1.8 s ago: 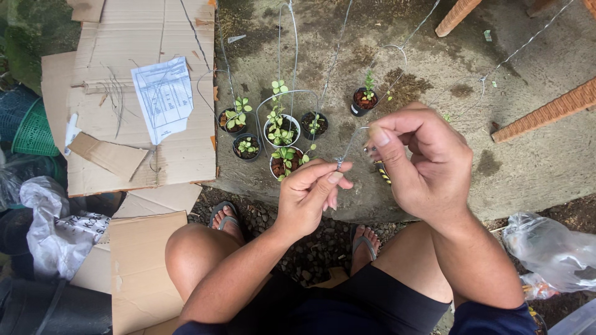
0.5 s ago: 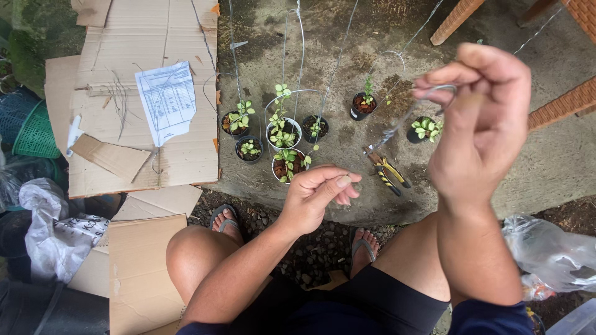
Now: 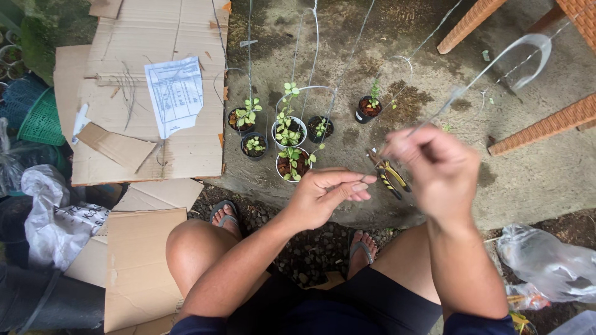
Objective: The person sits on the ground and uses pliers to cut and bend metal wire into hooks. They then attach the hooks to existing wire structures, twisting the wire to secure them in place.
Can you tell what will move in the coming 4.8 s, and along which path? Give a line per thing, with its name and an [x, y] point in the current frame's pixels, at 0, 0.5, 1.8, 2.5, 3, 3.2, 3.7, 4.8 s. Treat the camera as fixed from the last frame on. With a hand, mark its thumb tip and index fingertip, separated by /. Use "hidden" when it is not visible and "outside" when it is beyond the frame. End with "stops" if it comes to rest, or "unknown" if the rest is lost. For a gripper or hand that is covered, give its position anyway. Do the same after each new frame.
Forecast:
silver wire hook with twisted knot: [457, 93] [464, 89] outside outside outside outside outside outside
left hand: [357, 186]/[370, 178] [360, 181]/[376, 173] [317, 98]/[312, 55] [306, 85]/[312, 68] [308, 89]/[314, 78] [305, 85]/[315, 72] stops
right hand: [394, 144]/[394, 143] [404, 130]/[400, 127] [373, 1]/[372, 6] [317, 52]/[314, 53] [310, 70]/[304, 63] [312, 67]/[306, 55] [309, 117]/[309, 98] [306, 115]/[302, 105]

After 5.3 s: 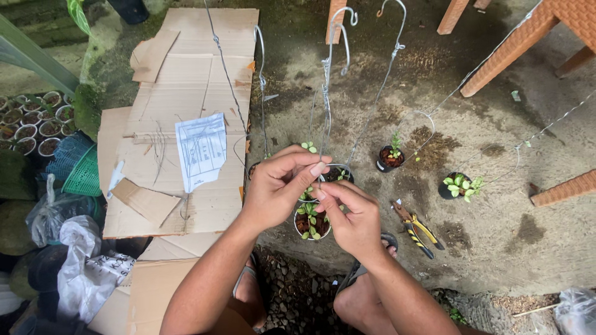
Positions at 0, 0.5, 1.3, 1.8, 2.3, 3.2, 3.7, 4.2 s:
silver wire hook with twisted knot: [326, 86] [332, 99] [335, 113] [328, 107] [330, 116] [326, 115] [319, 111] [319, 111]
white plant pot with wire handle: [312, 221] [312, 227] [310, 227] [311, 231] [312, 230] [309, 228] [310, 232] [313, 234]
right hand: [321, 193]/[316, 184] [321, 196]/[314, 189] [320, 194]/[314, 187] [321, 195]/[313, 190] [319, 196]/[312, 190] [322, 207]/[314, 204] [331, 217]/[321, 216] [331, 213]/[322, 209]

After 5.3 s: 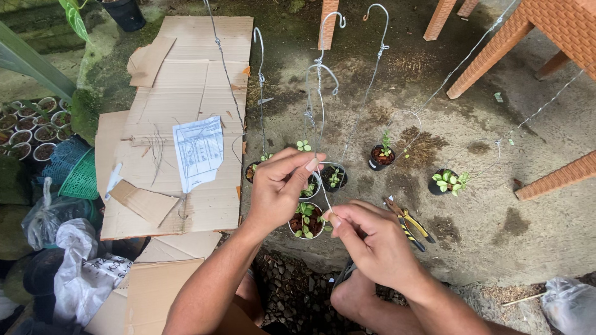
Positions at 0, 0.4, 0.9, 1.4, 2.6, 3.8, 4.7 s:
silver wire hook with twisted knot: [309, 116] [317, 124] [316, 121] [324, 116] [331, 123] [339, 136] [330, 132]
left hand: [313, 164]/[323, 154] [315, 167]/[324, 161] [315, 168]/[324, 160] [317, 168]/[329, 160] [318, 170]/[326, 162] [325, 171]/[329, 175] [320, 165]/[321, 162]
right hand: [338, 222]/[331, 217] [342, 225]/[328, 219] [320, 187]/[322, 174] [323, 186]/[323, 175] [323, 170]/[326, 154] [331, 171]/[330, 160] [328, 146]/[332, 139]

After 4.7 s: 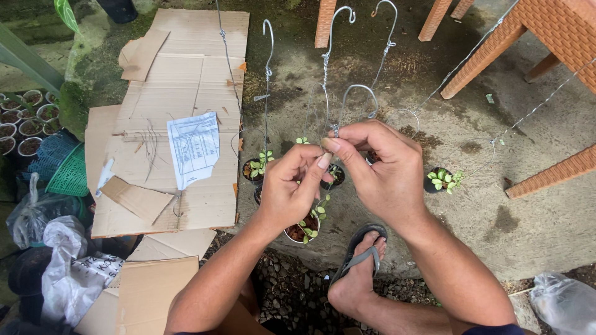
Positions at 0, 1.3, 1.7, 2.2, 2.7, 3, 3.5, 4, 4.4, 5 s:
silver wire hook with twisted knot: [337, 128] [344, 190] [346, 174] [359, 146] [359, 152] [358, 157] [356, 159] [358, 155] [359, 160] [350, 154]
white plant pot with wire handle: [303, 227] [311, 248] [305, 247] [311, 238] stops
left hand: [325, 162]/[326, 159] [331, 157]/[331, 165] [331, 162]/[325, 159] [335, 177]/[337, 158] [334, 182]/[337, 169] [333, 181]/[338, 168] [338, 190]/[336, 171] [337, 186]/[335, 174] [334, 183]/[335, 173] [333, 183]/[334, 181]
right hand: [335, 143]/[339, 136] [341, 188]/[339, 180] [343, 180]/[347, 177] [354, 157]/[358, 153] [354, 161]/[359, 157] [353, 165]/[359, 162] [353, 166]/[359, 165] [353, 166]/[358, 162] [353, 168]/[360, 164] [347, 163]/[352, 161]

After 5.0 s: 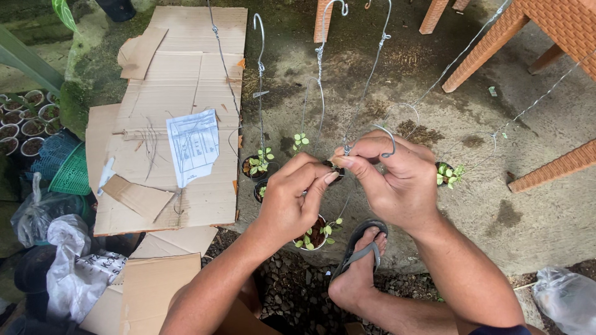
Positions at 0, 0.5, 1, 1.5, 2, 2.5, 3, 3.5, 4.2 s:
silver wire hook with twisted knot: [346, 148] [339, 122] [335, 118] [337, 115] [346, 110] [335, 109] [335, 109] [337, 109] [341, 114]
white plant pot with wire handle: [310, 232] [309, 231] [309, 231] [308, 232] [307, 232] [308, 232] [308, 229] [311, 230] [322, 224]
right hand: [343, 158]/[348, 155] [357, 159]/[358, 138] [349, 198]/[333, 189] [346, 202]/[327, 190] [334, 200]/[324, 194] [338, 201]/[330, 193] [332, 201]/[336, 191] [348, 180]/[352, 174] [343, 163]/[347, 158]

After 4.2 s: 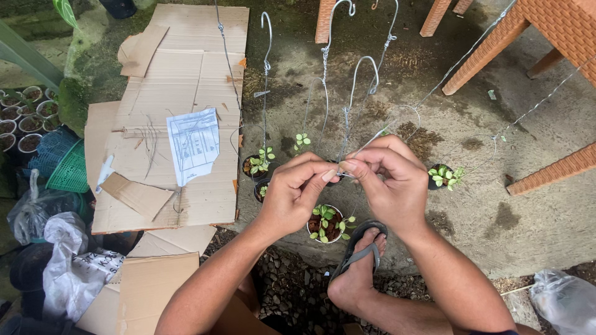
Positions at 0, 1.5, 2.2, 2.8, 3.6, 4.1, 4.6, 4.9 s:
silver wire hook with twisted knot: [346, 114] [350, 138] [346, 140] [348, 132] [353, 144] [359, 144] [361, 145] [352, 137]
left hand: [330, 175]/[338, 171] [342, 174]/[344, 165] [339, 169]/[338, 167] [338, 169]/[338, 168] [341, 174]/[342, 171] stops
right hand: [348, 163]/[351, 158] [363, 159]/[366, 149] [355, 149]/[353, 143] [344, 183]/[351, 170] [347, 184]/[351, 173] [345, 187]/[347, 179] [346, 191]/[345, 189] [358, 190]/[356, 178]

